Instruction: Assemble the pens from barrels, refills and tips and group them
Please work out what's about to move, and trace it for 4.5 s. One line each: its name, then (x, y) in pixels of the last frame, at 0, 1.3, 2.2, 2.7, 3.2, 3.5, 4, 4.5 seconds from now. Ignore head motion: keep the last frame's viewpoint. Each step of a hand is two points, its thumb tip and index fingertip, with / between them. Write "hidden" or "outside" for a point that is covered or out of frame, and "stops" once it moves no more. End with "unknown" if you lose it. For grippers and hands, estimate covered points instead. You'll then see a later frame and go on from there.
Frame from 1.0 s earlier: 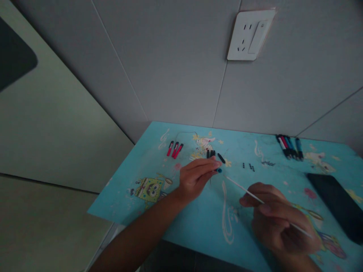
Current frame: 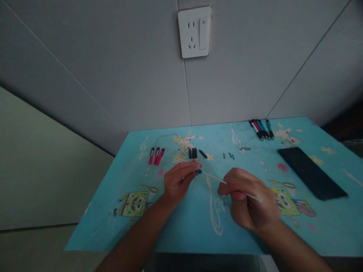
blue pen barrel: (199, 172) (199, 175) (202, 177) (205, 174) (199, 172) (198, 168) (190, 172) (197, 178)
white pen refill: (230, 185) (241, 186) (234, 189) (225, 177) (213, 172) (221, 165) (211, 168) hidden
left hand: (196, 172)/(200, 167) (198, 177)/(202, 171) (201, 179)/(204, 172) (203, 178)/(207, 171) (201, 174)/(204, 169) (198, 172)/(202, 167) (191, 173)/(191, 169) (199, 180)/(197, 174)
right hand: (230, 191)/(220, 193) (242, 190)/(235, 196) (235, 193)/(226, 198) (220, 177)/(216, 183) (209, 173)/(205, 178) (220, 167)/(213, 174) (211, 171)/(200, 167) (202, 178)/(192, 173)

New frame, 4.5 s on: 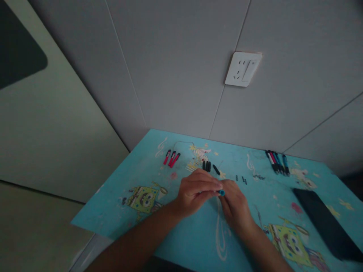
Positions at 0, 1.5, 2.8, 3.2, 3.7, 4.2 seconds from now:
blue pen barrel: (221, 193) (210, 181) hidden (208, 177) (213, 190) (215, 183)
white pen refill: hidden (214, 188) (214, 184) (214, 184) (221, 186) (222, 186)
left hand: (220, 195)/(223, 189) (205, 174)/(212, 170) (209, 179)/(213, 176) (211, 183)/(215, 173) (214, 190)/(221, 185) (211, 186)/(221, 178)
right hand: (217, 194)/(210, 186) (214, 189)/(209, 183) (216, 187)/(212, 181) (215, 187)/(211, 181) (222, 188)/(216, 175) (230, 193)/(225, 184)

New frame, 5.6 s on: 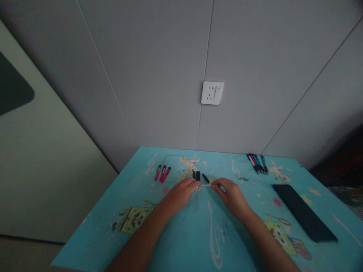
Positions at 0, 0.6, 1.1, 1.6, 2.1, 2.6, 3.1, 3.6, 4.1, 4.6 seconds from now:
blue pen barrel: hidden hidden hidden (188, 190) (186, 186) (187, 187) (186, 187) (187, 187) (189, 192) (203, 194)
white pen refill: (205, 185) (202, 190) (194, 172) (184, 169) (178, 168) (178, 168) (178, 167) (176, 168) (179, 166) (209, 185)
left hand: (194, 189)/(204, 184) (199, 193)/(202, 190) (194, 178)/(196, 185) (186, 171)/(190, 180) (180, 169)/(184, 176) (182, 171)/(187, 178) (184, 172)/(185, 170) (178, 170)/(184, 178) (185, 172)/(190, 180) (211, 198)/(214, 190)
right hand: (213, 187)/(211, 185) (209, 188)/(208, 191) (227, 183)/(229, 184) (222, 182)/(221, 183) (195, 201)/(193, 204) (195, 201)/(195, 202) (195, 202)/(193, 201) (196, 200)/(195, 210) (201, 195)/(199, 193) (211, 184)/(207, 185)

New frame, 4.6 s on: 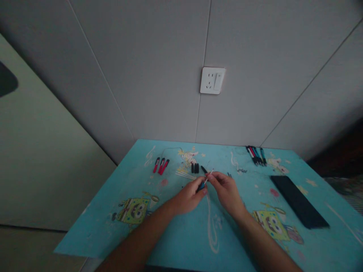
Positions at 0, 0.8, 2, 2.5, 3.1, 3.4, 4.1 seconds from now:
white pen refill: (208, 177) (203, 175) (202, 176) (203, 176) (202, 178) (200, 180) (194, 170)
left hand: (210, 189)/(213, 181) (203, 181)/(202, 188) (196, 179)/(198, 179) (197, 180)/(199, 181) (197, 180)/(197, 182) (198, 182)/(198, 183) (190, 173)/(192, 174)
right hand: (210, 176)/(205, 176) (208, 178)/(205, 178) (216, 173)/(211, 171) (212, 176)/(207, 172) (211, 178)/(205, 175) (209, 180)/(204, 174) (213, 172)/(211, 169)

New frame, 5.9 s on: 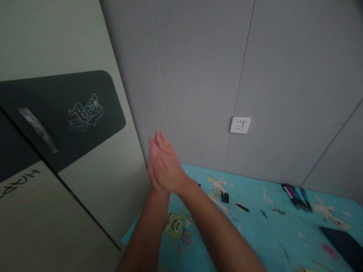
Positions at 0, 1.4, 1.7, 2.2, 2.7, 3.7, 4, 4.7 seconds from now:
white pen refill: hidden hidden hidden hidden (221, 211) (233, 211) stops
black pen grip section: (243, 207) (243, 207) (243, 207) (243, 207) (244, 209) (247, 213) (245, 216) (244, 218)
left hand: (147, 153)/(157, 140) (158, 180)/(169, 172) (155, 182)/(166, 173) (155, 209)/(162, 215) (206, 201)/(208, 205) (226, 215)/(228, 212) stops
right hand: (159, 163)/(164, 159) (165, 196)/(161, 196) (164, 194)/(161, 195) (156, 174)/(153, 168) (222, 193)/(216, 190) (252, 217)/(247, 213) (250, 220)/(247, 217) (249, 221)/(246, 219)

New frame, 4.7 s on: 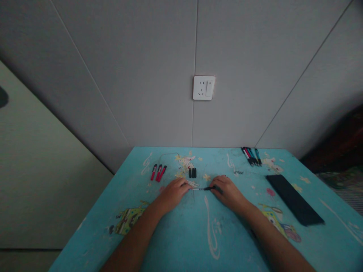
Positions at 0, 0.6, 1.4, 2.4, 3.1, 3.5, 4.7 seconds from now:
black pen grip section: (209, 188) (211, 185) (203, 192) (201, 193) (199, 195) (202, 191) (200, 193)
left hand: (191, 192)/(193, 189) (188, 189)/(192, 186) (192, 193)/(199, 188) (195, 198)/(200, 191) (195, 200)/(199, 195) (196, 196)/(200, 191) (194, 196)/(194, 196)
right hand: (214, 190)/(211, 188) (215, 188)/(212, 185) (206, 196)/(202, 193) (205, 197)/(200, 193) (203, 199)/(199, 196) (206, 194)/(202, 191) (203, 197)/(198, 193)

